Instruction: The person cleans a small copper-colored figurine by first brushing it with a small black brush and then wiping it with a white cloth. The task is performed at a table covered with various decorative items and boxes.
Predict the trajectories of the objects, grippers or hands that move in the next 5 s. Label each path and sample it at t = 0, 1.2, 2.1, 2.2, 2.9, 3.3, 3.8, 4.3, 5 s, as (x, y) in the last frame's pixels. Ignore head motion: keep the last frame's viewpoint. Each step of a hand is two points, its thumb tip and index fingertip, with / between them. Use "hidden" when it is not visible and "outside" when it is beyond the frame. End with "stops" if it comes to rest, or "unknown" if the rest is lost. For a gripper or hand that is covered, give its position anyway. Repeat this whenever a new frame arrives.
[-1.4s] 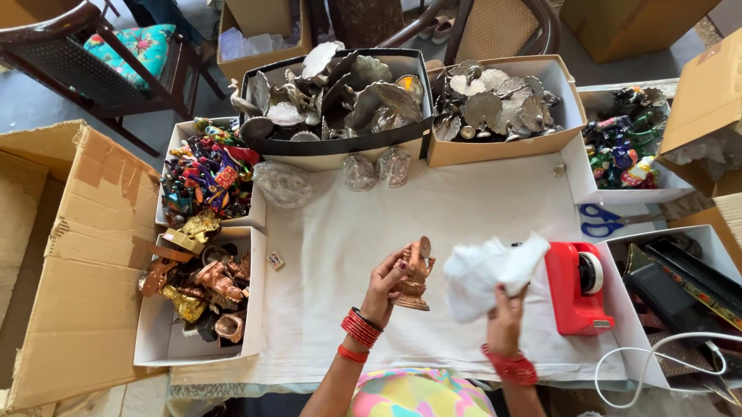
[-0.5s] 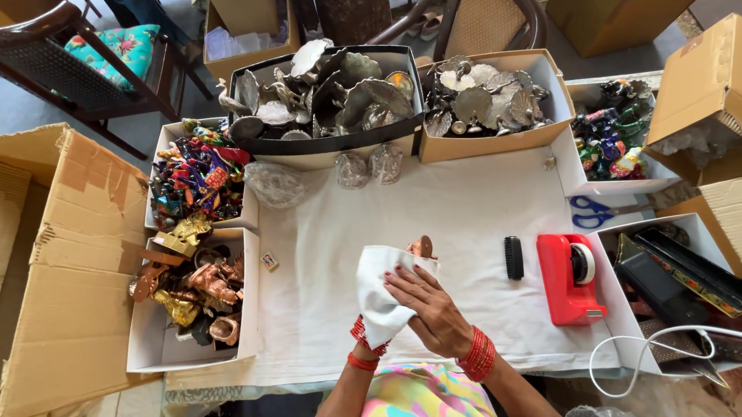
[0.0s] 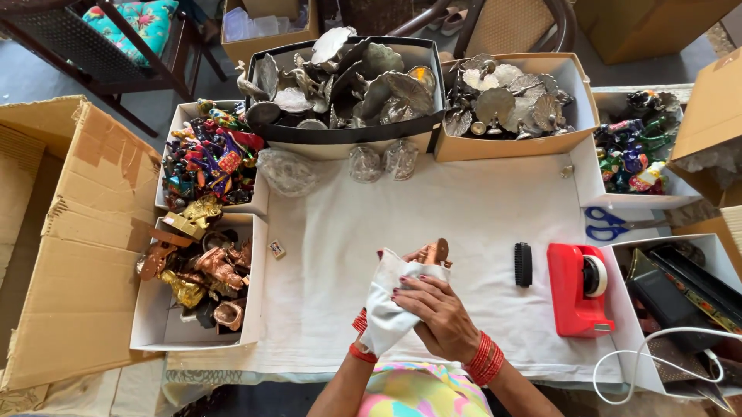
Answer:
small copper figurine: (429, 257) (411, 283) (396, 286) (397, 285) (406, 267) (411, 257) (408, 254) (403, 275) (407, 266)
white cloth: (394, 299) (443, 262) (404, 250) (405, 264) (414, 271) (414, 278) (418, 279) (406, 237) (450, 252)
left hand: (377, 254)/(408, 241) (375, 253)/(411, 259) (377, 253)/(400, 249) (373, 252)/(396, 246) (376, 254)/(416, 253) (367, 244)/(414, 243) (359, 234)/(410, 232) (394, 253)/(407, 244) (403, 258)/(404, 251)
right hand: (416, 315)/(399, 294) (470, 255)/(455, 235) (424, 298)/(419, 261) (423, 307)/(412, 273) (426, 303)/(410, 275) (434, 303)/(420, 275) (436, 290)/(425, 266) (432, 257)/(428, 232) (448, 263)/(456, 257)

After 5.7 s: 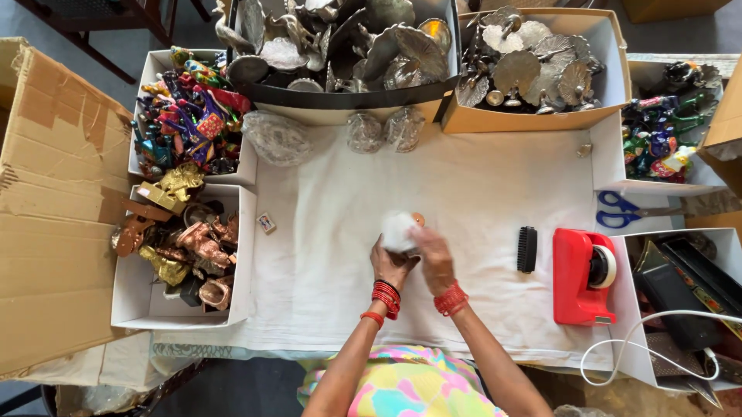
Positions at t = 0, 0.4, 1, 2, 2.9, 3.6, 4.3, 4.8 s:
small copper figurine: (408, 244) (398, 248) (400, 247) (399, 249) (405, 243) (398, 244) (403, 236) (424, 223)
right hand: (424, 245)/(413, 229) (414, 239)/(405, 219) (423, 251)/(403, 230) (415, 235)/(407, 210) (421, 236)/(418, 218) (406, 231)/(395, 218) (402, 225)/(395, 217) (409, 243)/(397, 224)

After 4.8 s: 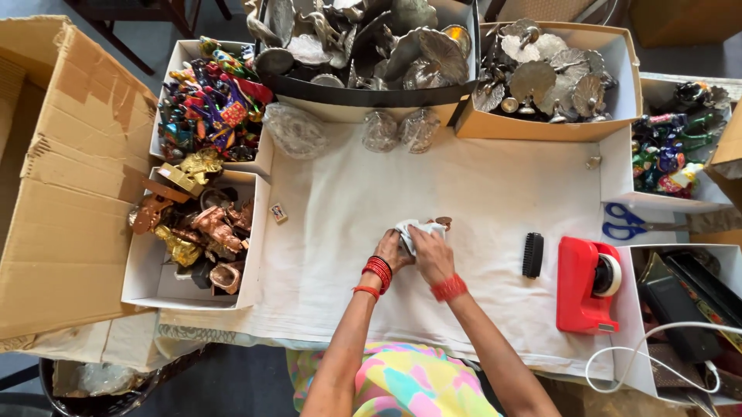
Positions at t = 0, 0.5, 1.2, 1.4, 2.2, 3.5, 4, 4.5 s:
small copper figurine: (434, 227) (427, 233) (414, 233) (409, 237) (407, 233) (425, 228) (425, 242) (411, 229)
white cloth: (416, 232) (435, 266) (435, 248) (409, 220) (402, 218) (436, 259) (451, 252) (432, 220)
left hand: (416, 258)/(403, 231) (420, 256)/(403, 221) (404, 229)/(404, 232) (403, 233)/(405, 230) (406, 241)/(409, 233) (409, 231)/(411, 231) (416, 232)/(413, 246) (411, 232)/(412, 237)
right hand: (419, 245)/(408, 225) (443, 286)/(431, 264) (449, 247)/(449, 230) (422, 234)/(413, 219) (411, 221)/(410, 217) (436, 281)/(417, 260) (467, 265)/(464, 242) (417, 230)/(416, 211)

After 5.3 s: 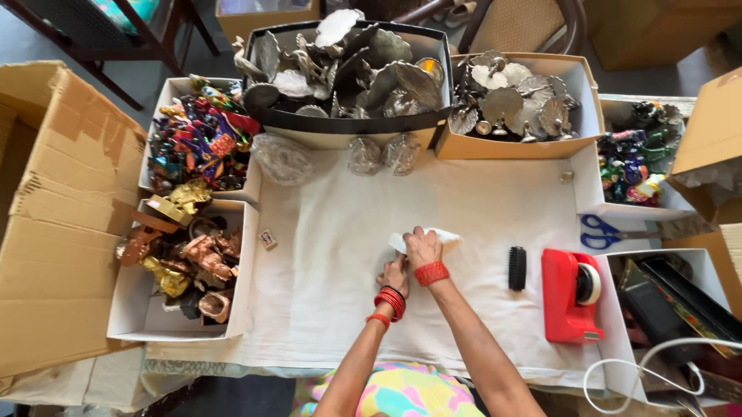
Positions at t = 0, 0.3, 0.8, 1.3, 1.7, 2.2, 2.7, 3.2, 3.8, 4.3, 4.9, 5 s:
small copper figurine: (417, 249) (422, 249) (407, 244) (412, 247) (417, 249) (422, 252) (413, 270) (416, 269) (414, 269) (414, 272) (428, 273) (425, 275)
white cloth: (424, 240) (440, 274) (437, 243) (436, 249) (433, 240) (447, 286) (440, 262) (443, 270) (440, 273) (439, 274) (441, 298) (445, 307)
left hand: (406, 261)/(408, 258) (408, 262)/(409, 253) (409, 238)/(410, 248) (406, 239)/(406, 245) (407, 240)/(406, 246) (407, 250)/(405, 256) (418, 281)/(414, 274) (415, 282)/(413, 274) (413, 284)/(409, 269) (414, 287)/(404, 261) (418, 282)/(402, 257) (421, 272)/(397, 256)
right hand: (412, 247)/(408, 241) (432, 296)/(418, 271) (434, 261)/(428, 231) (437, 276)/(423, 243) (424, 260)/(415, 233) (451, 296)/(439, 277) (438, 283)/(432, 262) (443, 291)/(432, 276) (438, 293)/(430, 276) (439, 293)/(433, 276) (451, 311)/(438, 295) (458, 311)/(448, 298)

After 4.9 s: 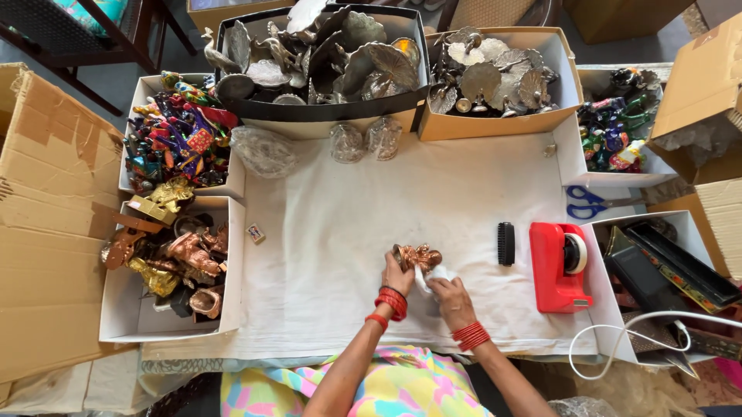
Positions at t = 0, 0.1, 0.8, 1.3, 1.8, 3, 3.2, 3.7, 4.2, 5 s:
small copper figurine: (417, 257) (415, 259) (415, 257) (416, 256) (420, 254) (406, 253) (400, 249) (396, 242) (398, 250) (401, 249)
white cloth: (431, 280) (435, 289) (412, 250) (438, 250) (408, 259) (418, 235) (413, 233) (415, 246) (400, 236) (402, 234)
left hand: (408, 266)/(391, 244) (410, 256)/(386, 243) (398, 245)/(383, 238) (401, 245)/(388, 246) (397, 242)/(389, 245) (395, 252)/(391, 249) (397, 249)/(393, 247) (392, 246)/(391, 241) (393, 248)/(390, 246) (393, 253)/(387, 252)
right hand: (441, 292)/(428, 278) (448, 292)/(438, 281) (420, 275)/(415, 246) (442, 264)/(441, 242) (417, 277)/(411, 256) (429, 255)/(428, 232) (418, 249)/(411, 235) (421, 270)/(412, 247) (411, 246)/(411, 240) (417, 241)/(409, 232)

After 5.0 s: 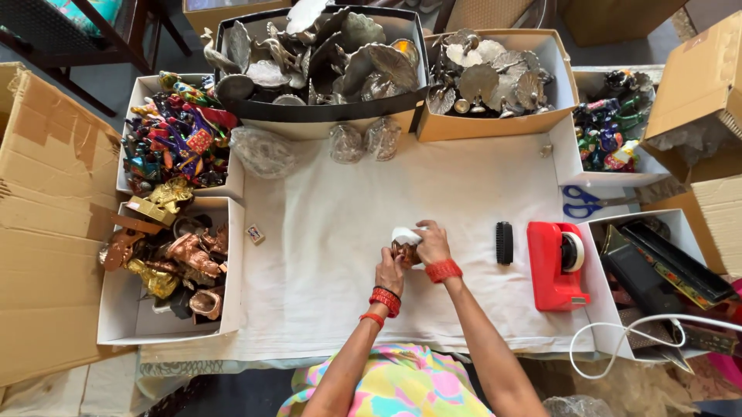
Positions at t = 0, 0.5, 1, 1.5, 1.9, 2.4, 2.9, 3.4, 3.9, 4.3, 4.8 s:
small copper figurine: (405, 251) (414, 268) (405, 251) (403, 245) (403, 242) (406, 254) (412, 248) (418, 244) (415, 244) (411, 240) (413, 246)
white cloth: (406, 236) (430, 280) (423, 254) (414, 255) (417, 255) (413, 246) (422, 251) (422, 256) (424, 267) (423, 256) (432, 229)
left hand: (397, 255)/(391, 254) (408, 261)/(388, 252) (398, 256)/(387, 253) (393, 251)/(387, 252) (391, 251)/(387, 252) (400, 255)/(393, 253) (401, 248)/(397, 246) (402, 248)/(404, 238) (398, 244)/(404, 239) (397, 246)/(403, 234) (403, 239)/(397, 225)
right hand: (421, 243)/(413, 234) (442, 295)/(431, 273) (419, 267)/(418, 246) (421, 278)/(410, 246) (425, 275)/(407, 249) (425, 273)/(412, 244) (426, 278)/(414, 248) (433, 288)/(422, 251) (428, 293)/(417, 254) (431, 279)/(420, 243) (428, 251)/(421, 238)

